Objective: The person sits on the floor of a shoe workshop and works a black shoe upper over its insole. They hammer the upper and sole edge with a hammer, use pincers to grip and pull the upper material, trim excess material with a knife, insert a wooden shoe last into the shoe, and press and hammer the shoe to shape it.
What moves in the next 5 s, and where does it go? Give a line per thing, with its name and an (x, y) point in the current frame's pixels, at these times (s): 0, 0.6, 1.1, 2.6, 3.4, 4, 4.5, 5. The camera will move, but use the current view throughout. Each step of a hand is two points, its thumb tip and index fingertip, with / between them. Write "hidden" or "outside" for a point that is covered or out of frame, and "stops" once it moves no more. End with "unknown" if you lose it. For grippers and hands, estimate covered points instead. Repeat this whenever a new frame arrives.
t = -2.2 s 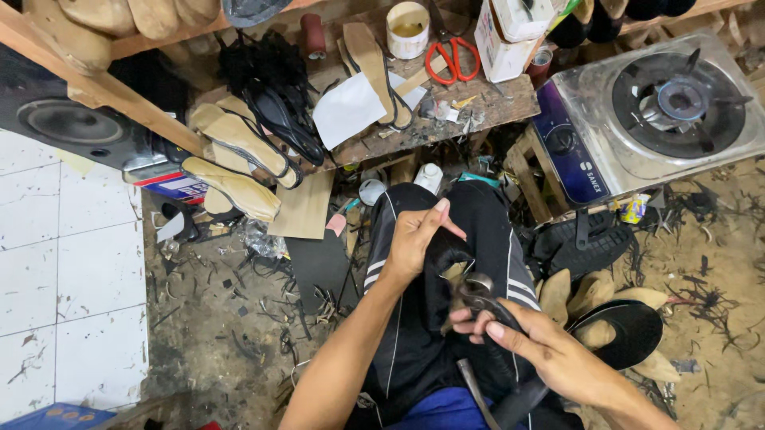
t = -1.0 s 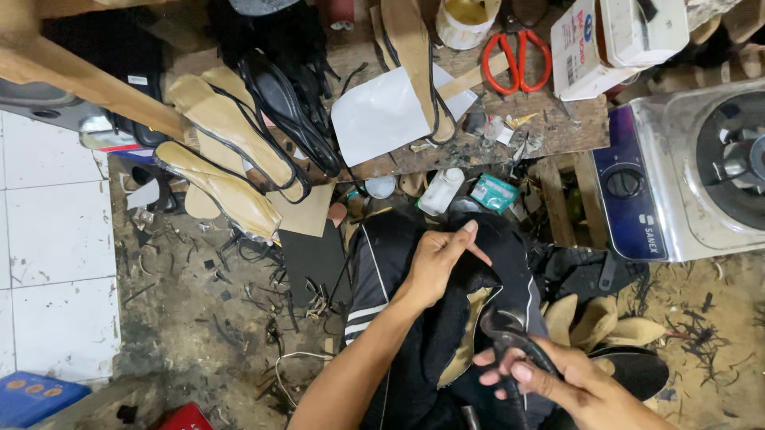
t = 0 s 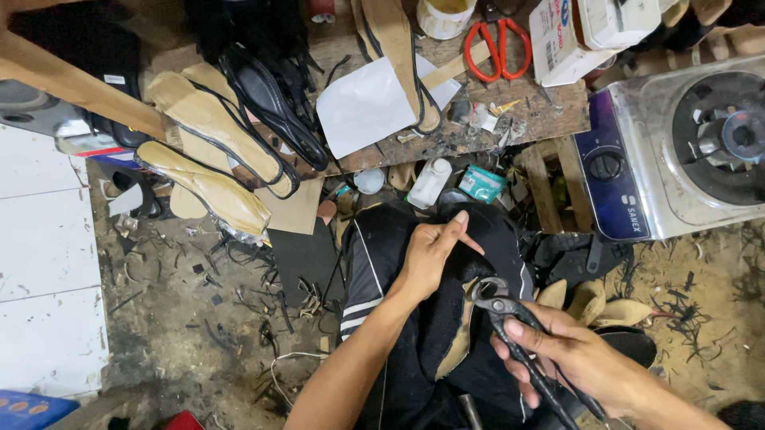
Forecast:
black shoe on wooden last: (454, 313) (464, 303) (494, 356) (499, 421) (492, 427) outside (489, 421) (484, 427)
metal pincers: (516, 331) (536, 145) (587, 314) outside outside outside (545, 390) (545, 406)
left hand: (463, 216)/(476, 248) (475, 207)/(487, 241) (510, 257)/(519, 285) (525, 321)/(529, 342) (517, 324)/(511, 335) (514, 331)/(509, 342) (514, 307)/(510, 321) (510, 318)/(508, 336)
right hand: (509, 324)/(496, 337) (527, 148)/(531, 158) (549, 330)/(568, 305) outside outside outside outside/(587, 415) outside/(587, 423)

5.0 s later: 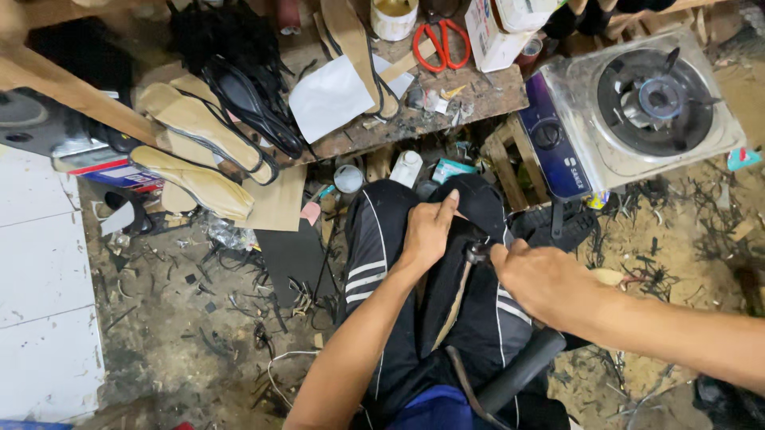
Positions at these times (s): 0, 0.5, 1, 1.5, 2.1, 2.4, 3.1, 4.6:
black shoe on wooden last: (445, 293) (447, 295) (449, 285) (454, 283) (457, 282) (456, 281) (454, 287) (443, 296)
metal pincers: (484, 252) (491, 251) (490, 242) (487, 240) (507, 244) (505, 241) (491, 304) (472, 386)
black-handled cobbler's hammer: (510, 380) (510, 380) (510, 380) (510, 380) (510, 380) (510, 380) (510, 380) (493, 281)
left hand: (454, 196)/(458, 220) (455, 195)/(454, 223) (455, 189)/(459, 213) (458, 186)/(464, 213) (464, 188)/(466, 217) (462, 183)/(470, 213) (458, 188)/(468, 215) (440, 187)/(455, 215)
right hand: (531, 282)/(515, 256) (528, 279)/(518, 259) (528, 267)/(512, 243) (518, 268)/(517, 250) (515, 263)/(517, 246) (520, 256)/(509, 236) (489, 332)/(497, 320) (517, 318)/(524, 287)

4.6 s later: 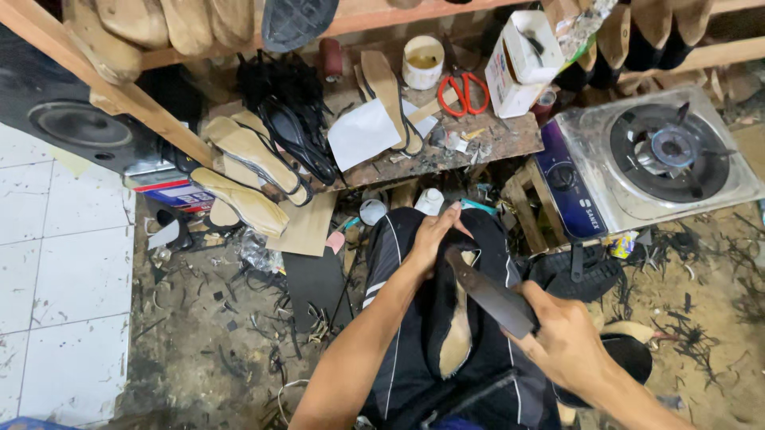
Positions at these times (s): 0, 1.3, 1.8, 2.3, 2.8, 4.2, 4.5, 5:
black shoe on wooden last: (453, 311) (455, 309) (474, 322) (464, 263) (456, 258) (440, 303) (438, 291) (433, 218)
black-handled cobbler's hammer: (504, 306) (509, 332) (573, 336) (604, 311) (545, 286) (533, 296) (521, 221) (443, 98)
left hand: (453, 207)/(466, 235) (453, 209)/(466, 235) (507, 312)/(475, 238) (472, 285)/(499, 225) (474, 280)/(495, 218) (481, 272)/(478, 238) (464, 264)/(458, 234) (440, 221)/(441, 187)
right hand: (521, 328)/(527, 298) (496, 330)/(509, 309) (545, 350)/(556, 346) (573, 313)/(575, 301) (526, 295)/(528, 284) (517, 300)/(522, 289) (507, 235)/(514, 234) (446, 94)/(455, 69)

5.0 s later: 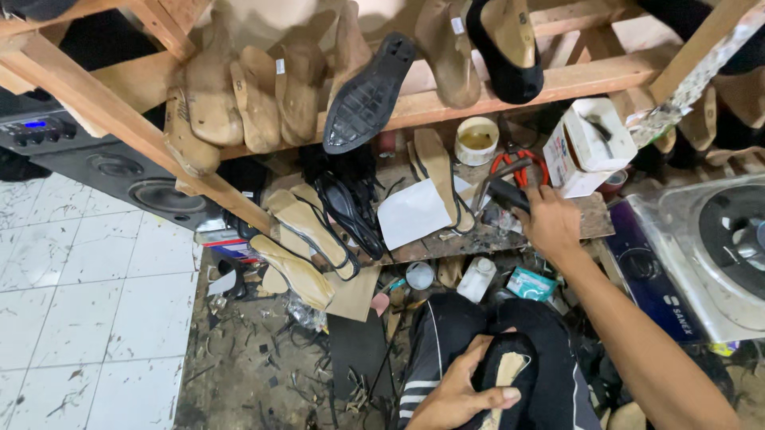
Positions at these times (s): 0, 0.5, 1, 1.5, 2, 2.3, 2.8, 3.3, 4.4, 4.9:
black shoe on wooden last: (504, 385) outside outside outside outside outside outside outside outside (534, 417)
black-handled cobbler's hammer: (507, 192) (515, 226) (515, 226) (515, 226) (515, 226) (515, 226) (515, 226) (515, 226) (515, 226) (515, 218)
left hand: (514, 396)/(513, 339) outside/(462, 337) outside outside outside outside outside outside outside (431, 340)/(449, 361)
right hand: (515, 211)/(526, 185) outside outside outside outside outside outside outside outside (558, 267)/(560, 255)

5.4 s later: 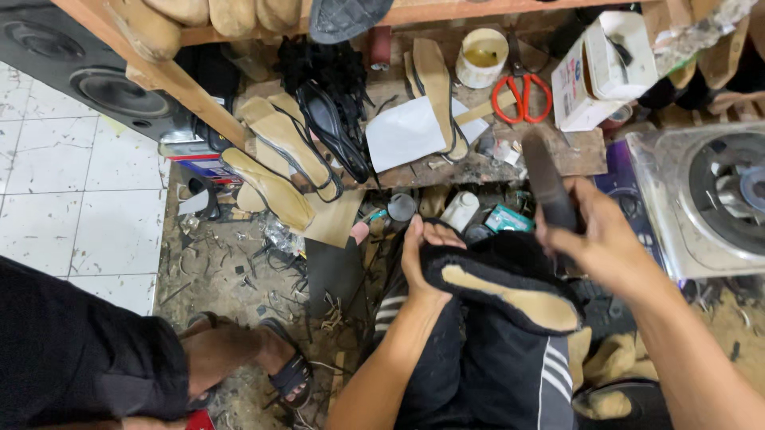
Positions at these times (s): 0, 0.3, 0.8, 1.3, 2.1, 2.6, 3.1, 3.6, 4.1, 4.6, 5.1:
black shoe on wooden last: (502, 290) (499, 310) (494, 311) (495, 319) (489, 312) (488, 313) (474, 297) (493, 369) (472, 359) (474, 368) (480, 372)
black-handled cobbler's hammer: (550, 191) outside (475, 348) (512, 392) (542, 394) (565, 413) (516, 360) outside (589, 382) (623, 311) (619, 429)
left hand: (412, 219)/(432, 243) (411, 237)/(429, 260) (399, 241)/(419, 261) (400, 240)/(421, 262) (402, 235)/(421, 261) (403, 236)/(424, 262) (400, 228)/(427, 250) (535, 358)/(515, 260) (527, 351)/(524, 277) (530, 365)/(529, 288) (518, 379)/(537, 296)
right hand: (546, 242)/(549, 214) outside (462, 369)/(477, 347) (460, 383)/(472, 361) (483, 370)/(489, 363) (507, 388)/(514, 372) (501, 359)/(513, 350) (578, 410)/(572, 400) (576, 387)/(576, 348) (612, 333)/(604, 351) outside/(601, 413)

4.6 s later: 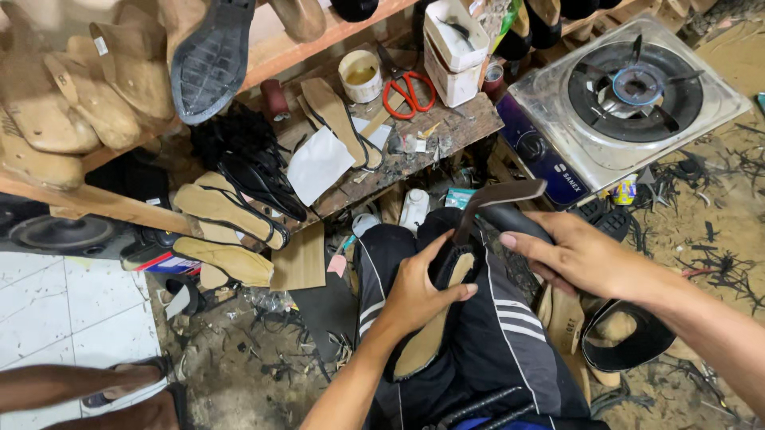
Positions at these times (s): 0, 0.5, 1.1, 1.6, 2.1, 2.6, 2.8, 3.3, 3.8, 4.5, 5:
black shoe on wooden last: (435, 313) (443, 315) (472, 255) (450, 277) (453, 312) (462, 314) (457, 316) (432, 346) (437, 363) (421, 336) (402, 351)
black-handled cobbler's hammer: (502, 211) (560, 309) (587, 246) (543, 286) (553, 281) (540, 265) (547, 280) outside outside hidden hidden
left hand: (474, 290)/(455, 231) (476, 307)/(461, 234) (481, 269)/(490, 204) (484, 274)/(478, 205) (482, 278)/(474, 232) (481, 275)/(463, 239) (477, 272)/(455, 234) (463, 357)/(382, 298) (385, 335)/(432, 302) (348, 297)/(347, 260) (348, 319)/(341, 302)
right hand: (506, 232)/(517, 251) (555, 327)/(549, 306) (561, 265)/(556, 243) (549, 314)/(547, 298) (531, 307)/(532, 287) (524, 288)/(527, 272) (532, 302)/(536, 276) (563, 343)/(563, 336) outside/(460, 378) (475, 407)/(479, 336) (459, 366)/(441, 343)

